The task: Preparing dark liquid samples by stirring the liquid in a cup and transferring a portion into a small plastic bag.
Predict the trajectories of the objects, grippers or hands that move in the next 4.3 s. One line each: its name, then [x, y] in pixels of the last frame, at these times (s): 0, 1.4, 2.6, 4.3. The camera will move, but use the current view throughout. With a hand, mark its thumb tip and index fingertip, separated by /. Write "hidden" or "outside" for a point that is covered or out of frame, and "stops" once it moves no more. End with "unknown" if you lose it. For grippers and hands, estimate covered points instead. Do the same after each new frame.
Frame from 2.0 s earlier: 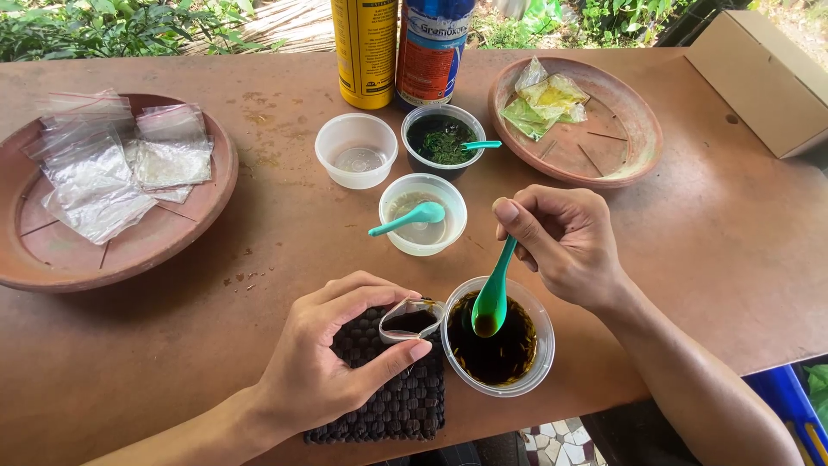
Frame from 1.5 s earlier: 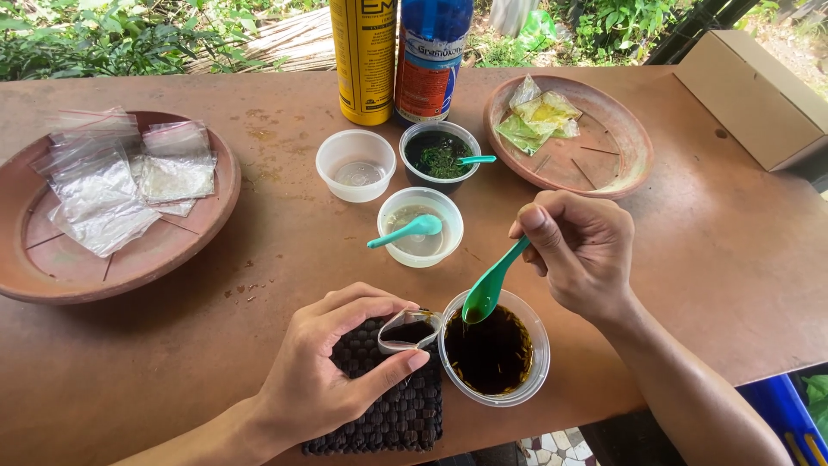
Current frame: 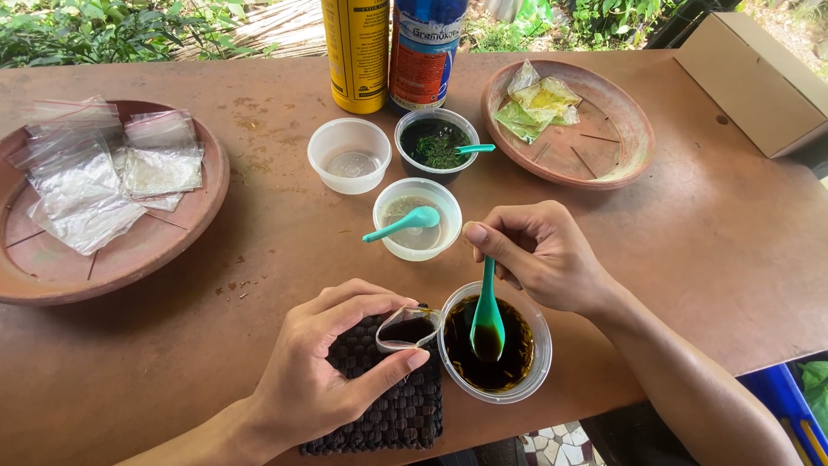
green plastic soup spoon: [488, 303] [463, 269] [505, 255] [491, 283]
right hand: [471, 232]/[482, 265] [501, 188]/[493, 232] [566, 178]/[547, 209] [495, 220]/[501, 247]

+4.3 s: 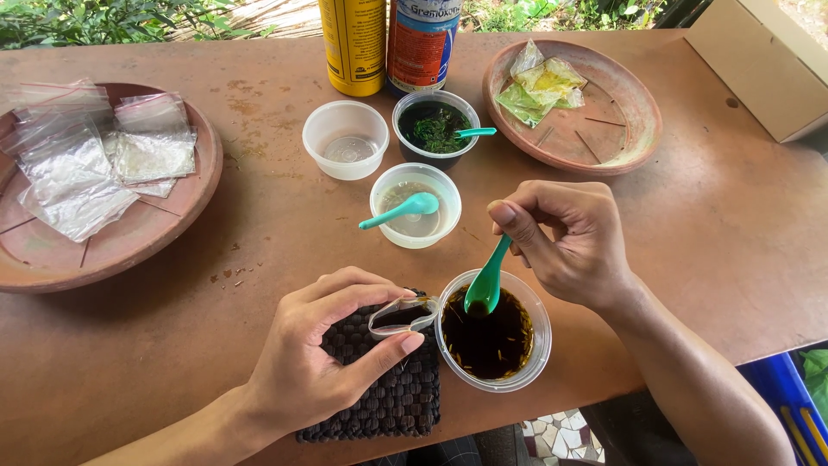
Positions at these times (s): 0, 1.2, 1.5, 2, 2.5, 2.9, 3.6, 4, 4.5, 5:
green plastic soup spoon: [490, 272] [500, 278] [489, 258] [447, 275] [469, 273] [506, 240] [512, 284] [518, 274] [505, 276] [508, 271]
right hand: [495, 207]/[501, 235] [489, 183]/[501, 230] [506, 168]/[505, 214] [504, 224]/[493, 241] [552, 237]/[526, 241] [558, 157]/[544, 198] [520, 220]/[526, 242] [538, 211]/[540, 233] [519, 222]/[523, 239] [530, 217]/[530, 234]

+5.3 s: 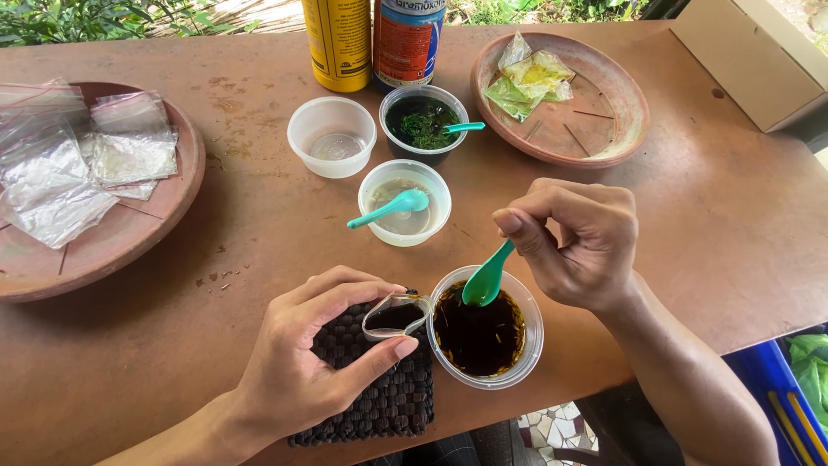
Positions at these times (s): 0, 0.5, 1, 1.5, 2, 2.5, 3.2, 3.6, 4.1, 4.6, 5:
green plastic soup spoon: [492, 269] [482, 282] [486, 286] [480, 252] [435, 293] [492, 249] [500, 281] [494, 267] [499, 261] [499, 269] [492, 269]
right hand: [503, 215]/[506, 232] [471, 213]/[483, 241] [465, 199]/[478, 239] [503, 159]/[501, 208] [493, 282]/[492, 275] [560, 171]/[538, 205] [499, 231]/[509, 246] [517, 219]/[518, 236] [529, 205]/[525, 224] [511, 215]/[516, 235] [495, 213]/[501, 233]

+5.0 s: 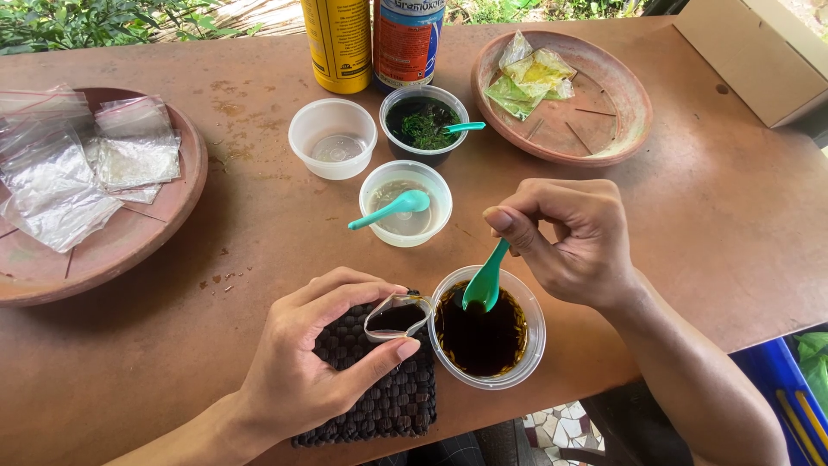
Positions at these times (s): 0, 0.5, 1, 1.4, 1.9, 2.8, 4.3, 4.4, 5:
green plastic soup spoon: [490, 271] [481, 284] [490, 281] [492, 262] [443, 271] [493, 246] [479, 281] [481, 284] [493, 274]
right hand: [493, 214]/[500, 234] [464, 216]/[479, 247] [472, 196]/[487, 237] [494, 168]/[502, 214] [490, 198]/[483, 232] [547, 165]/[534, 202] [470, 217]/[481, 243] [469, 212]/[482, 243] [483, 181]/[497, 226]

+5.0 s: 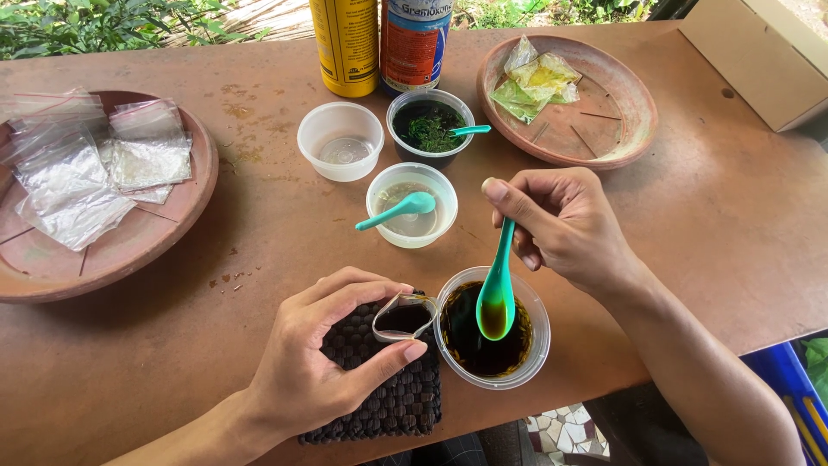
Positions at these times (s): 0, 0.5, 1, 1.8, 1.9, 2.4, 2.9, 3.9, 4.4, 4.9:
green plastic soup spoon: [498, 277] [467, 262] [452, 287] [485, 273] [485, 273] [484, 280] [486, 291] [503, 277] [477, 257] [441, 290]
right hand: [489, 184]/[502, 229] [502, 174]/[500, 219] [512, 286]/[507, 272] [499, 207]/[502, 232] [498, 210]/[501, 233] [485, 219]/[492, 240] [470, 217]/[484, 250] [486, 187]/[505, 231] [509, 170]/[504, 215] [493, 301]/[490, 277]

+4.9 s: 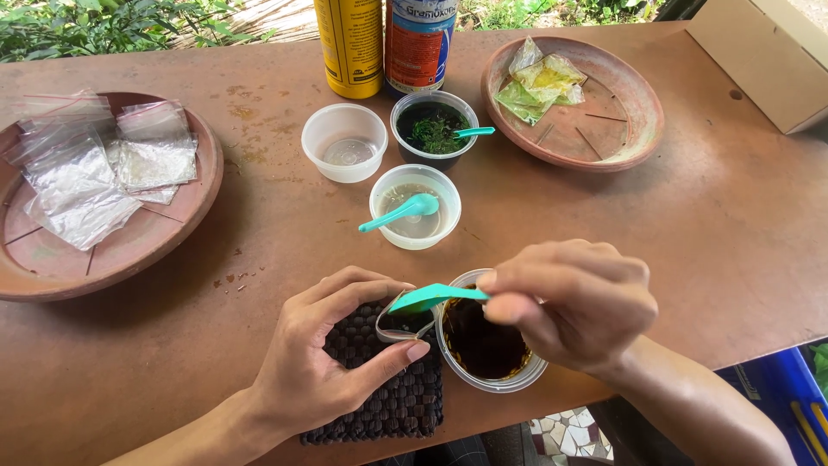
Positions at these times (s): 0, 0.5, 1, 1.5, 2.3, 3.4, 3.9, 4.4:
green plastic soup spoon: [441, 293] [486, 251] [500, 221] [494, 230] [498, 255] [494, 284] [493, 293] [493, 264]
left hand: [425, 343]/[413, 298] [419, 335]/[410, 300] [408, 322]/[408, 315] [407, 322]/[408, 317] [406, 322]/[407, 312] [420, 343]/[411, 299] [424, 349]/[412, 300] [427, 349]/[411, 298]
right hand: [494, 304]/[491, 280] [575, 210]/[545, 220] [571, 160]/[548, 185] [552, 161]/[538, 191] [532, 176]/[528, 209] [494, 227]/[500, 245] [475, 215]/[491, 250] [506, 175]/[509, 220]

